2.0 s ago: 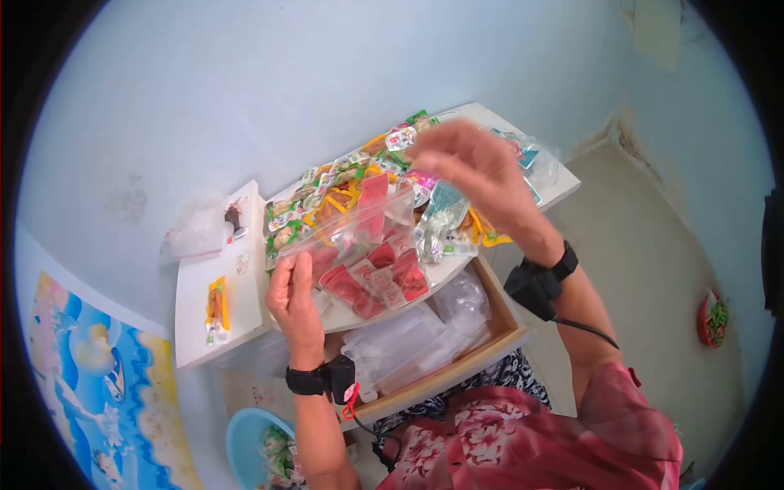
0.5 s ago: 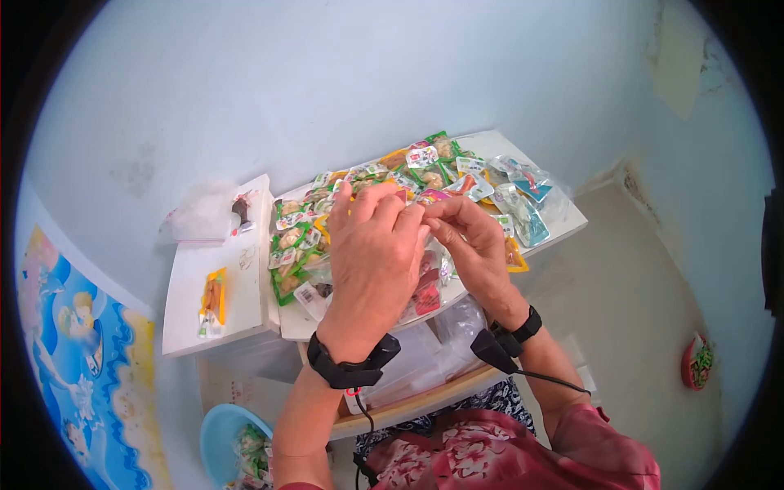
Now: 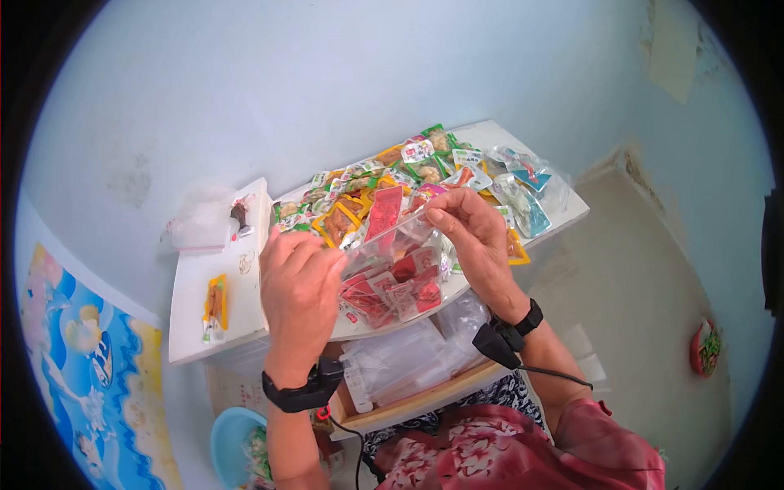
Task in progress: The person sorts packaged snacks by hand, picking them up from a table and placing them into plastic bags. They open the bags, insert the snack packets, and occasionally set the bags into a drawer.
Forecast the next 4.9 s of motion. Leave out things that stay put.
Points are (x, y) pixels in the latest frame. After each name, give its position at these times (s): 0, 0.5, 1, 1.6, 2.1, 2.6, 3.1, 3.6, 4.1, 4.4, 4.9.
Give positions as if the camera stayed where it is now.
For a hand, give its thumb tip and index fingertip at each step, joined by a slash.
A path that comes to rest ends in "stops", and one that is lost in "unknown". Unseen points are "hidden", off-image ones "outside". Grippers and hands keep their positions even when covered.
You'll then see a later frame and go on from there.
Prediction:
clear zip bag of red snacks: (390, 274) (382, 274) (401, 272) (388, 274) (392, 285) (395, 287) (403, 296) (377, 337) (361, 415) (337, 455) (248, 489)
left hand: (340, 262)/(337, 258) (353, 295)/(334, 264) (348, 278)/(348, 270) (343, 269)/(340, 268) (345, 278)/(335, 254) (378, 311)/(367, 286) (385, 318)/(372, 303) (361, 359)/(350, 343) (363, 441)/(340, 409) (343, 470)/(322, 453) (252, 489)/(251, 486)
right hand: (434, 212)/(432, 211) (439, 211)/(438, 210) (414, 240)/(415, 226) (415, 224)/(420, 235) (424, 240)/(426, 237) (440, 258)/(426, 255) (421, 322)/(416, 282) (405, 348)/(398, 323) (387, 420)/(371, 402) (360, 455)/(331, 446) (316, 437)/(305, 429)

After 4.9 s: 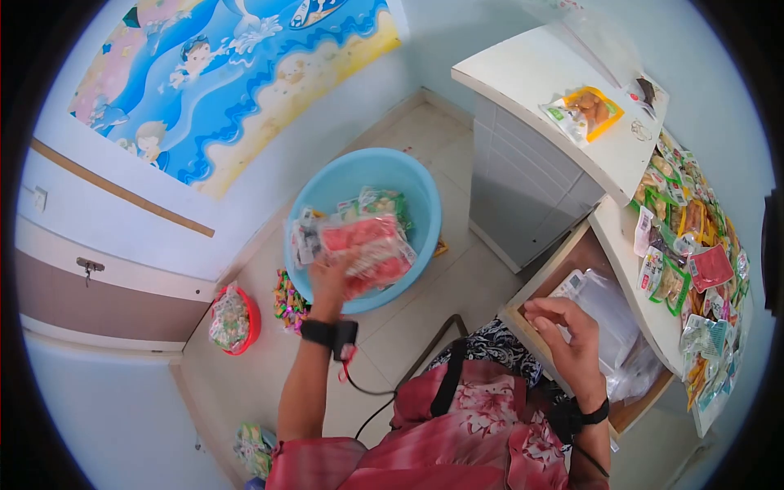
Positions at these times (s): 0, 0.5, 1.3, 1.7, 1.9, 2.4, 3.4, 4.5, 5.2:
clear zip bag of red snacks: (363, 252) (336, 256) (356, 265) (432, 298) stops
clear zip bag: hidden hidden hidden hidden hidden (616, 347) (620, 346) (626, 349) (629, 372)
left hand: (357, 250)/(357, 245) (334, 259)/(324, 259) (342, 260)/(318, 254) (461, 242)/(460, 224) (586, 339)/(599, 325) (602, 338)/(599, 335) (617, 322)/(622, 311) (615, 352)/(612, 349) (614, 327)/(609, 326)
right hand: (536, 324)/(537, 305) (555, 317)/(551, 310) (591, 341)/(588, 332) (569, 394)/(568, 389) (589, 405)/(589, 399) (619, 396)/(618, 392) (625, 362)/(618, 365) (614, 364)/(615, 366) (641, 386)/(639, 384)

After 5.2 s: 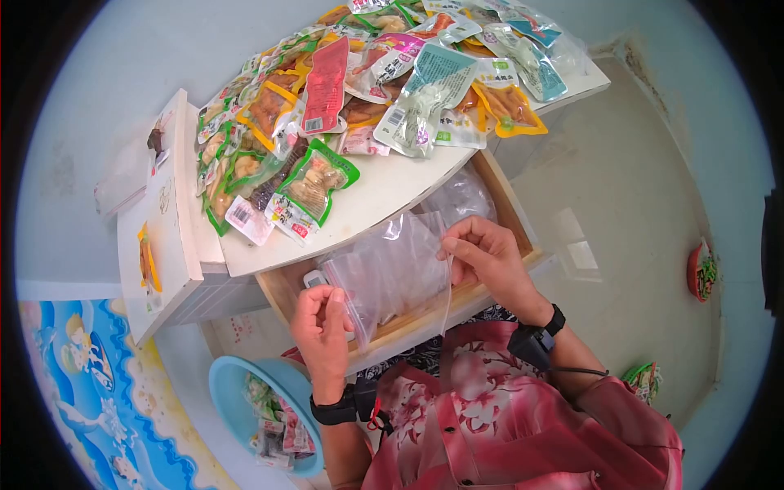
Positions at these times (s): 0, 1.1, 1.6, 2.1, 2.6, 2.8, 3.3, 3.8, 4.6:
clear zip bag: (364, 288) (364, 289) (239, 360) (386, 295) (380, 286) stops
clear zip bag: (419, 263) (401, 263) (381, 267) hidden hidden hidden hidden hidden hidden
left hand: (337, 292)/(338, 294) (340, 305)/(331, 298) (224, 411)/(202, 374) (372, 283)/(365, 272) (374, 297)/(384, 294) (378, 299)/(387, 295) (379, 299)/(387, 300) (378, 306)/(379, 305) (377, 301)/(385, 296)
right hand: (450, 243)/(448, 243) (413, 294)/(413, 287) (426, 273)/(424, 265) (392, 296)/(391, 302) (388, 277)/(391, 289) stops

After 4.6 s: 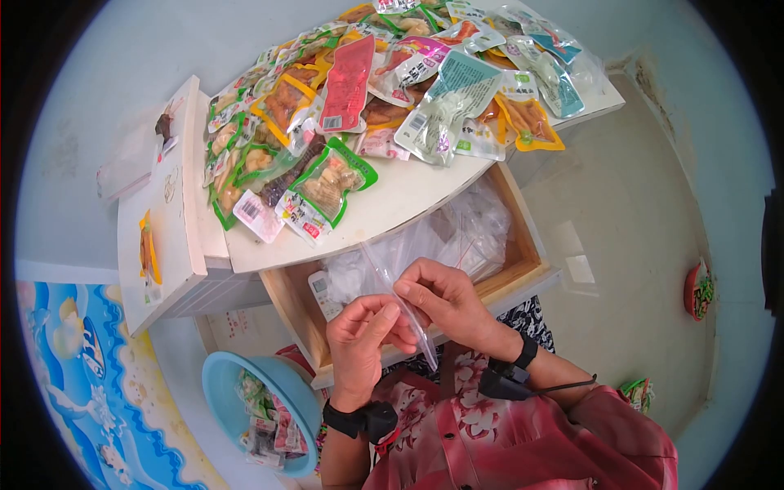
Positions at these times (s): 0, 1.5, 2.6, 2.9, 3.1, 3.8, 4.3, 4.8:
clear zip bag: (392, 292) (392, 296) (385, 292) (379, 278) (376, 282) (375, 287) (397, 304) (381, 311)
left hand: (389, 308)/(397, 303) (387, 309)/(399, 307) (382, 310)/(384, 308) (392, 311)/(394, 310) (395, 313)/(397, 311) (394, 322)/(394, 317) (389, 389)/(380, 381) (380, 371)/(373, 357)
right hand: (399, 286)/(403, 298) (400, 291)/(404, 300) (410, 304)/(415, 291) (411, 313)/(411, 305) (412, 313)/(415, 310) (412, 315)/(417, 308) (433, 277)/(440, 268) (406, 312)/(402, 289)

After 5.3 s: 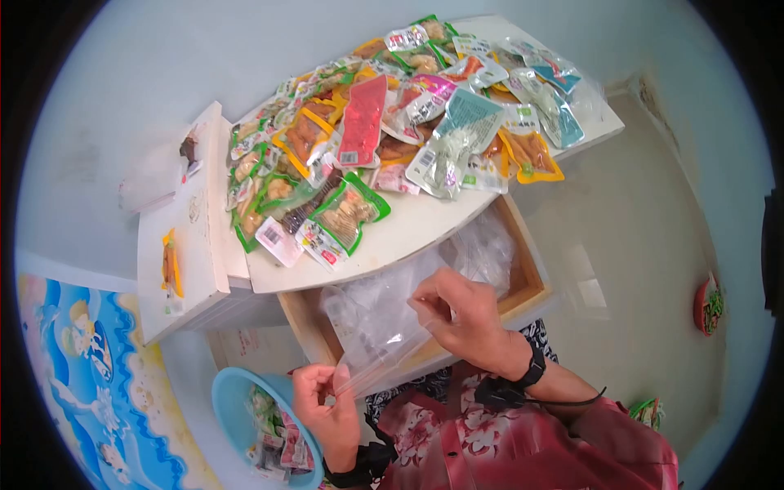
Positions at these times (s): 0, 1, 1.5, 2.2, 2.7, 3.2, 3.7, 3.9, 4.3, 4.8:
clear zip bag: (376, 325) (372, 360) (379, 366) (332, 349) (333, 307) (347, 319) (337, 335) (338, 335) (347, 328) (366, 322)
red snack packet: (363, 120) (363, 120) (363, 120) (363, 120) (363, 120) (363, 120) (363, 120) (359, 120) (349, 111) (429, 76)
wooden drawer: (416, 298) (414, 302) (398, 292) stops
left hand: (343, 370)/(332, 372) (313, 381)/(302, 381) (325, 381)/(318, 378) (329, 360)/(301, 356) (324, 380)/(311, 378) (364, 367)/(360, 359) (337, 359)/(332, 364) (341, 362)/(331, 362) (349, 354)/(340, 352) (366, 350)/(356, 344)
right hand: (416, 310)/(419, 296) (450, 373)/(431, 356) (426, 333)/(412, 322) (366, 358)/(323, 318) (388, 289)/(378, 273) (364, 302)/(348, 286) (367, 161)/(399, 158) (354, 155)/(385, 155) (351, 141)/(373, 136) (437, 111)/(432, 104)

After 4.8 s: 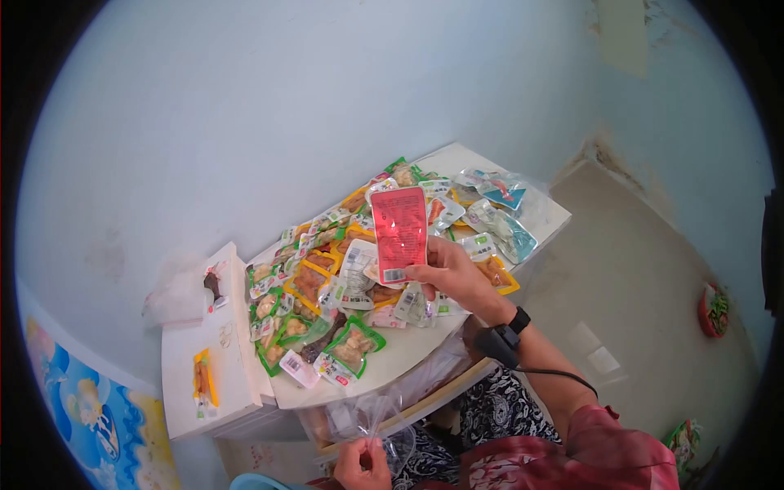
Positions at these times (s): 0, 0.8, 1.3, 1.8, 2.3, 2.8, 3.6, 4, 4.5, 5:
clear zip bag: (376, 423) (379, 422) (356, 433) (363, 426) (360, 429) (369, 415) (369, 404) (373, 387) (380, 404) (369, 418)
red snack packet: (401, 234) (450, 200) stops
pink and white snack packet: (396, 253) (396, 253) (398, 241) (403, 236) (405, 397) (409, 412) (400, 412) (396, 407) (400, 412) (387, 415)
left hand: (378, 443)/(370, 440) (381, 443)/(373, 440) (360, 450)/(355, 450) (364, 440)/(361, 445) (363, 432)/(358, 432) (391, 434)/(385, 425) (419, 444)/(413, 434) (395, 436)/(382, 433) (410, 448)/(407, 440) (407, 452)/(407, 449)
right hand: (407, 269)/(404, 262) (423, 247)/(426, 227) (387, 281)/(390, 260) (427, 230)/(420, 228) (440, 385)/(425, 369) (422, 419)/(419, 402) (436, 403)/(423, 398) (429, 409)/(418, 406) (428, 425)/(429, 411) (428, 420)/(414, 402)

